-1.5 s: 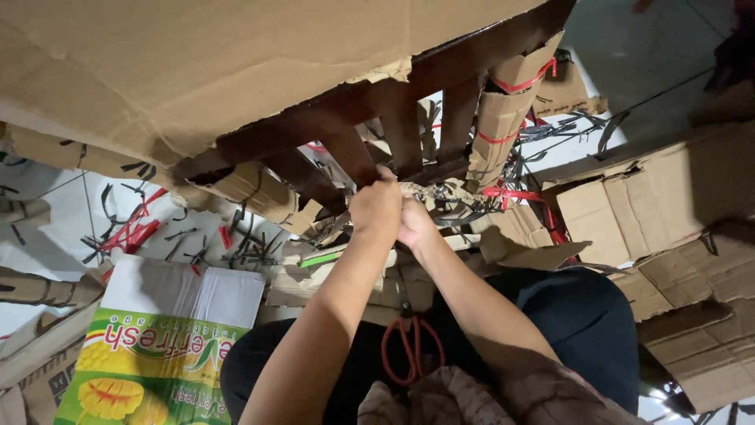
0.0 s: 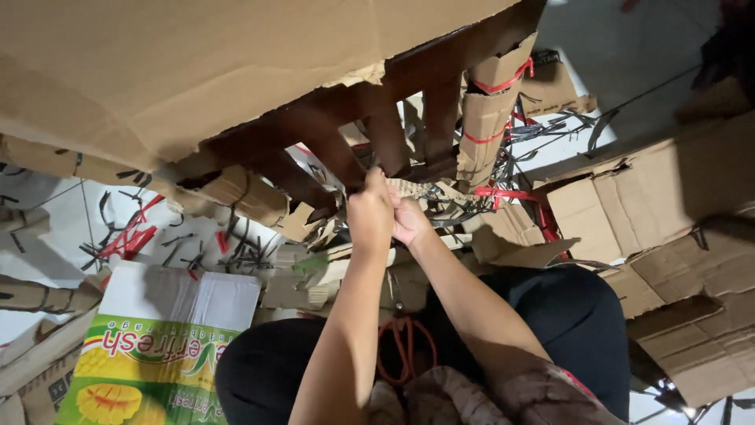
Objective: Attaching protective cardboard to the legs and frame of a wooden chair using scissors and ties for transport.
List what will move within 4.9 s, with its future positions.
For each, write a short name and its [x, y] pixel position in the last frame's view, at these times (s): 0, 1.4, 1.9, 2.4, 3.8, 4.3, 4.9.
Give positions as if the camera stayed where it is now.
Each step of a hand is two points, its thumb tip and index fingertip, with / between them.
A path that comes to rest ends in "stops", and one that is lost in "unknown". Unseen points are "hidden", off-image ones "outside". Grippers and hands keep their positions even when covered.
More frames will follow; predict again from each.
black plastic tie: hidden [378, 207] [383, 205] [377, 194] [367, 194] [366, 194] [366, 201]
left hand: [382, 185]/[381, 175] [368, 216]/[386, 207] [369, 201]/[377, 199] [373, 200]/[375, 200] [360, 210]/[364, 185] [365, 201]/[364, 185] [350, 203]/[354, 188]
right hand: [387, 205]/[384, 193] [380, 216]/[374, 222] [397, 191]/[394, 199] [389, 208]/[393, 188] [373, 205]/[371, 200] [371, 208]/[365, 207] [384, 208]/[384, 200]

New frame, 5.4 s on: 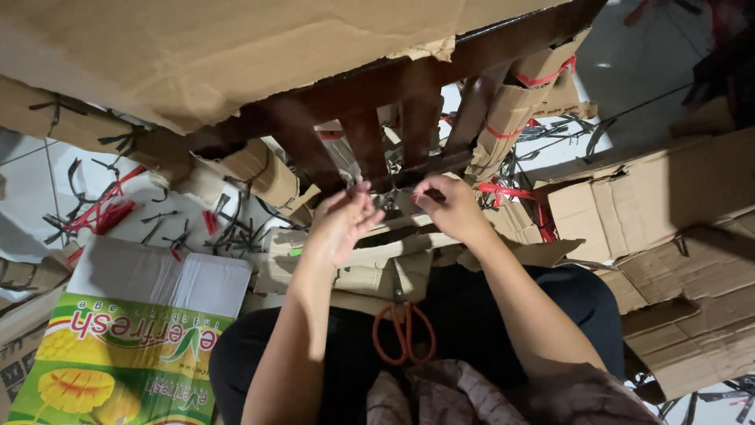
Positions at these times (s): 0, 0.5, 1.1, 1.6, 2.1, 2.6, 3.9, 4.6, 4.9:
left hand: [361, 192]/[367, 184] [386, 205]/[383, 209] [383, 196]/[376, 208] [387, 194]/[394, 201] [357, 193]/[357, 195] [396, 208]/[395, 224] [395, 188]/[400, 188] [399, 209]/[404, 218] [395, 214]/[402, 217]
right hand: [421, 201]/[417, 199] [406, 203]/[405, 206] [403, 200]/[403, 201] [426, 177]/[429, 181] [433, 172]/[432, 184] [414, 202]/[414, 203] [412, 193]/[410, 190] [407, 193]/[404, 193] [405, 201]/[408, 205]

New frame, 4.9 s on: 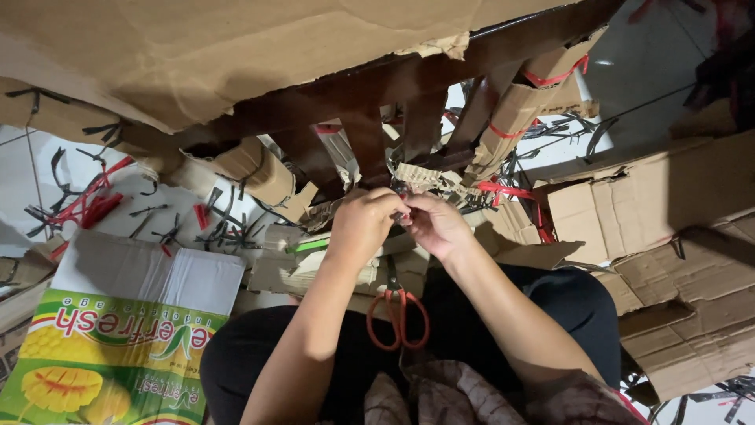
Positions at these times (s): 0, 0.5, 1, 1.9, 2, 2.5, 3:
red-handled scissors: [395, 303] [395, 303] [395, 303] [395, 303] [393, 307] [438, 280] [433, 242]
black plastic tie: [400, 191] [399, 186] [395, 179] [391, 198] [389, 196] [381, 188] [380, 194]
left hand: [393, 209]/[400, 212] [394, 213]/[392, 209] [357, 195]/[353, 195] [389, 219]/[391, 217] [382, 221]/[379, 225] [374, 214]/[374, 213] [369, 215]/[370, 213]
right hand: [403, 195]/[406, 199] [418, 183]/[413, 204] [449, 169]/[454, 181] [402, 283]/[406, 272] [382, 303]/[404, 299] [446, 302]/[449, 292] [456, 267]/[444, 257]

